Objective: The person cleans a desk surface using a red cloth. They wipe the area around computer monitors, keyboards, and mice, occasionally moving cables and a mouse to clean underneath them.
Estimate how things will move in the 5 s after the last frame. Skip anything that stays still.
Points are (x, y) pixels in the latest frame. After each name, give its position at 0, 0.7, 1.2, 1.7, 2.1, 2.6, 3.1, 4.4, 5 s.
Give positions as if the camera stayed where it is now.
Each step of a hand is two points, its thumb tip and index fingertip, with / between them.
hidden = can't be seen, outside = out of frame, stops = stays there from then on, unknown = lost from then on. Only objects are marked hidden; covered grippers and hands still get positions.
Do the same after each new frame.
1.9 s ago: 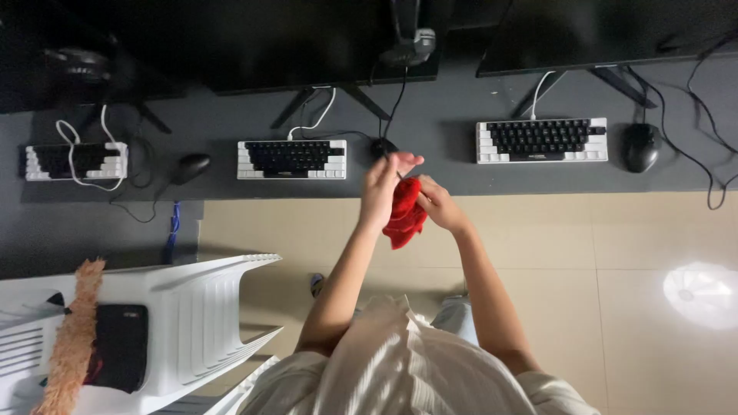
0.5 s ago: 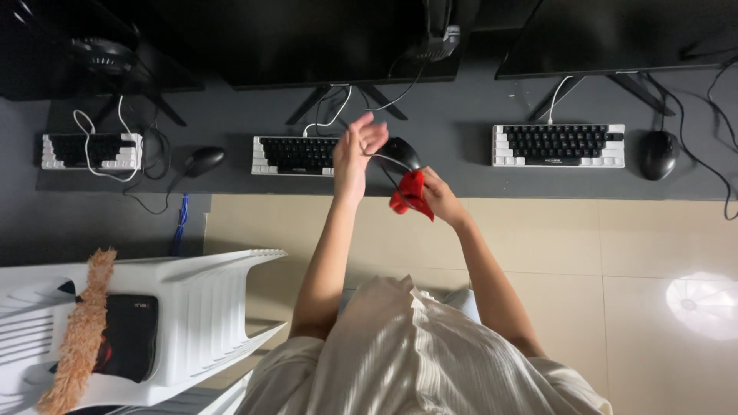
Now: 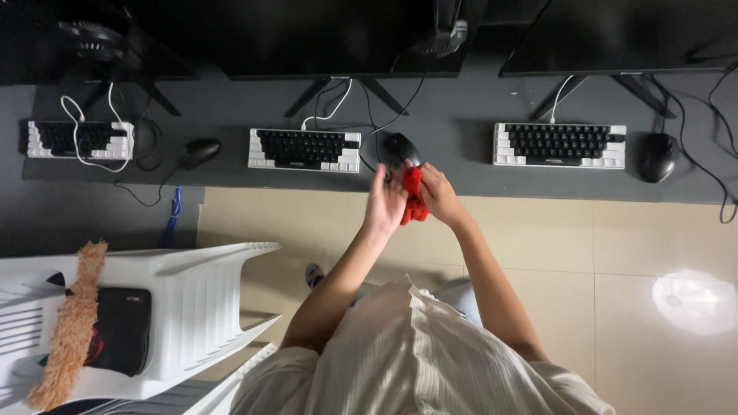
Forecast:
red cloth: (413, 196) (403, 213) (396, 173) (399, 189) (403, 187) (392, 162) (411, 161) (413, 159) (362, 175)
black headset cable: (378, 156) (388, 168) (410, 201) (429, 252) (423, 238) (426, 194) (440, 200) (455, 206) (405, 211)
left hand: (378, 167)/(398, 162) (381, 183)/(379, 160) (370, 206)/(401, 196) (406, 186)/(399, 184) (389, 185)/(386, 190) (393, 179)/(394, 189) (402, 113)/(396, 119) (402, 138)/(389, 110) (361, 178)/(349, 157)
right hand: (420, 183)/(414, 179) (405, 207)/(402, 198) (404, 158)/(401, 145) (399, 177)/(395, 168) (412, 167)/(403, 169) (396, 103)/(387, 105) (410, 89)/(403, 93) (424, 108)/(410, 109) (379, 176)/(364, 162)

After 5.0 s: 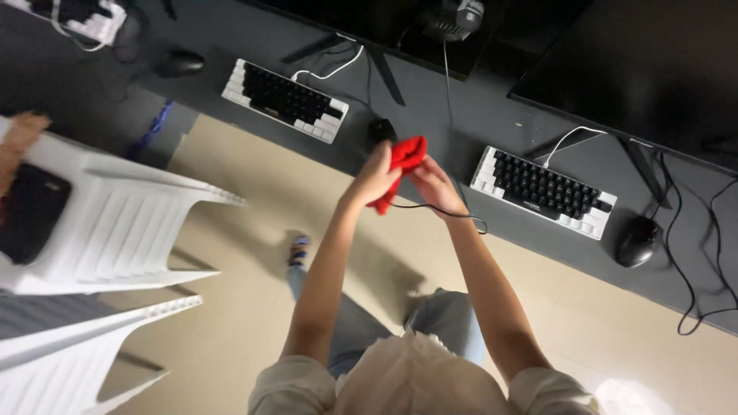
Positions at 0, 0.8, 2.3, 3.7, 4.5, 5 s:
red cloth: (401, 164) (430, 198) (453, 221) (518, 164) (494, 198) (496, 197)
black headset cable: (438, 210) hidden (286, 110) stops
black headset cable: (683, 282) (683, 282) (683, 282) (614, 74) (590, 121) (605, 124)
left hand: (399, 166)/(393, 143) (423, 144)/(424, 147) (473, 178)/(470, 172) (513, 121)/(515, 111) (536, 99)/(532, 99) (527, 106)/(528, 89)
right hand: (419, 169)/(408, 151) (454, 211)/(449, 199) (463, 227)/(481, 209) (532, 100)/(530, 87) (497, 184)/(500, 171) (493, 187)/(496, 174)

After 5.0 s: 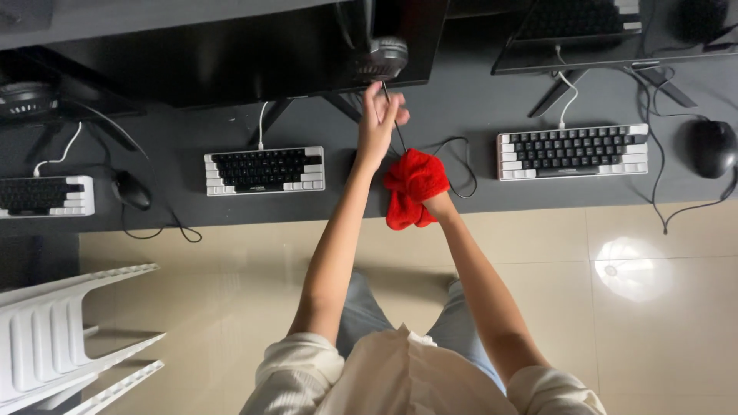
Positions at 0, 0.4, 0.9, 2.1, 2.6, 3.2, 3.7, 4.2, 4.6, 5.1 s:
red cloth: (413, 187) (417, 205) (432, 211) (425, 223) (428, 223) (426, 218) (436, 213) (423, 221) (407, 183) (413, 171)
black headset cable: (402, 141) (412, 172) (409, 183) (396, 199) (391, 191) (397, 180) (406, 218) (411, 179) (414, 196) (409, 193)
left hand: (394, 100)/(390, 84) (375, 127)/(392, 137) (388, 162)/(415, 150) (386, 194)/(405, 200) (365, 193)/(370, 168) (368, 212)/(378, 230) (405, 219)/(409, 227) (413, 228)/(413, 236) (418, 246)/(421, 250) (403, 156)/(391, 150)
right hand: (405, 179)/(403, 166) (402, 202)/(401, 194) (424, 212)/(421, 206) (409, 234)/(406, 208) (412, 235)/(407, 216) (403, 242)/(409, 221) (418, 217)/(423, 199) (410, 202)/(404, 193) (414, 150)/(408, 149) (410, 142)/(404, 137)

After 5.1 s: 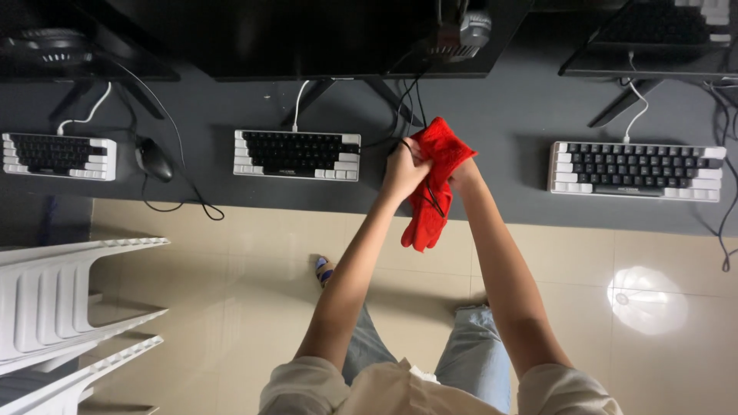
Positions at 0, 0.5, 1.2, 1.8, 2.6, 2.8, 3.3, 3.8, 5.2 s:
red cloth: (437, 173) (437, 154) (424, 124) (527, 145) (530, 161) (533, 166) (431, 105) (422, 134) (421, 153)
black headset cable: (431, 194) (428, 185) (426, 123) (452, 111) (412, 65) stops
thin black mouse cable: (404, 110) (404, 110) (404, 110) (404, 110) (404, 99) (403, 101) (398, 97) (390, 92) (395, 81)
left hand: (430, 156)/(418, 148) (430, 137)/(426, 141) (437, 132)/(433, 137) (462, 102)/(455, 142) (406, 72)/(396, 69) (406, 78)/(396, 78) (399, 109)/(401, 95) (367, 69)/(382, 65) (395, 65)/(393, 67)
right hand: (438, 143)/(433, 138) (434, 103)/(430, 101) (431, 48)/(424, 46) (533, 105)/(567, 88) (509, 135)/(533, 124) (506, 148)/(513, 138) (411, 84)/(411, 80) (411, 123)/(410, 108) (406, 96)/(395, 100)

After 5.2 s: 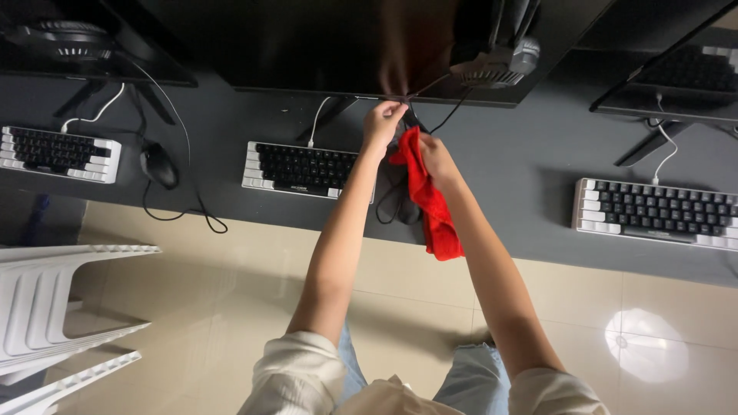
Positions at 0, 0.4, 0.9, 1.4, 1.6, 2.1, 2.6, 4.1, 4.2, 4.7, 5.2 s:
red cloth: (427, 194) (426, 213) (425, 213) (435, 201) (432, 199) (432, 212) (433, 196) (393, 191) (389, 188) (377, 175) (377, 182)
black computer mouse: (408, 205) (408, 205) (408, 205) (408, 205) (408, 205) (408, 195) (408, 188) (428, 183) stops
thin black mouse cable: (405, 120) (402, 141) (393, 152) (421, 132) (420, 140) (404, 156) (419, 125) (404, 124) stops
white keyboard cable: (316, 119) (316, 119) (316, 119) (316, 119) (316, 119) (316, 119) (316, 119) (350, 105) (353, 103) (347, 132) (333, 146)
left hand: (406, 106)/(403, 107) (389, 103)/(391, 106) (372, 115)/(381, 121) (395, 144)/(409, 141) (418, 150)/(428, 148) (381, 119)/(395, 123) (424, 199)/(419, 163) (349, 113)/(339, 95) (354, 113)/(347, 93) (340, 161)/(330, 161) (350, 160)/(354, 150)
right hand: (415, 138)/(404, 139) (431, 189)/(418, 188) (420, 183)/(411, 177) (441, 160)/(430, 156) (430, 169)/(418, 166) (430, 187)/(418, 174) (433, 165)/(428, 158) (429, 175)/(403, 164) (422, 167)/(395, 156) (391, 132)/(375, 128) (379, 121)/(370, 116)

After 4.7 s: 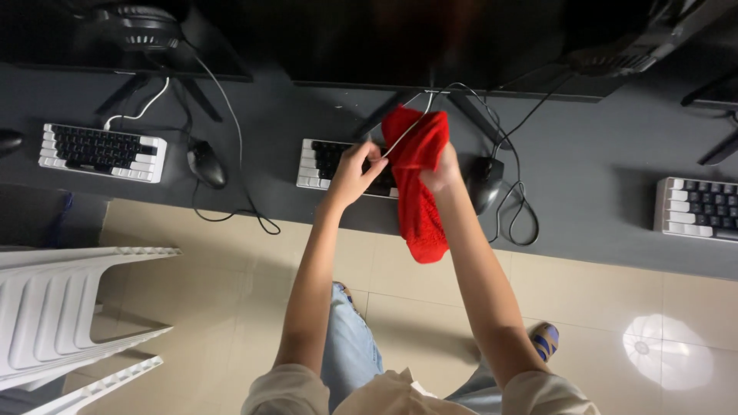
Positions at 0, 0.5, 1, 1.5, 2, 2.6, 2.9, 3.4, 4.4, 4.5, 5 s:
red cloth: (417, 173) (416, 180) (427, 180) (423, 180) (419, 182) (416, 187) (409, 196) (406, 199) (396, 204) (395, 198) (400, 213)
white keyboard cable: (409, 127) (388, 141) (400, 169) (396, 174) (374, 143) (373, 139) (429, 129) (431, 120) (422, 90) (425, 106) (411, 94)
left hand: (386, 158)/(376, 157) (394, 156)/(398, 147) (382, 190)/(385, 184) (418, 110)/(421, 105) (428, 97)/(424, 96) (439, 99)/(437, 97) (443, 101)/(438, 100) (443, 112)/(442, 125) (410, 90)/(413, 98) (400, 105)/(398, 91) (389, 102)/(386, 98)
right hand: (434, 128)/(418, 125) (420, 117)/(411, 113) (444, 95)/(440, 86) (454, 108)/(442, 107) (441, 111)/(429, 108) (440, 115)/(431, 109) (431, 156)/(419, 152) (420, 150)/(412, 137) (384, 132)/(386, 120) (387, 129)/(387, 125) (376, 130)/(377, 124)

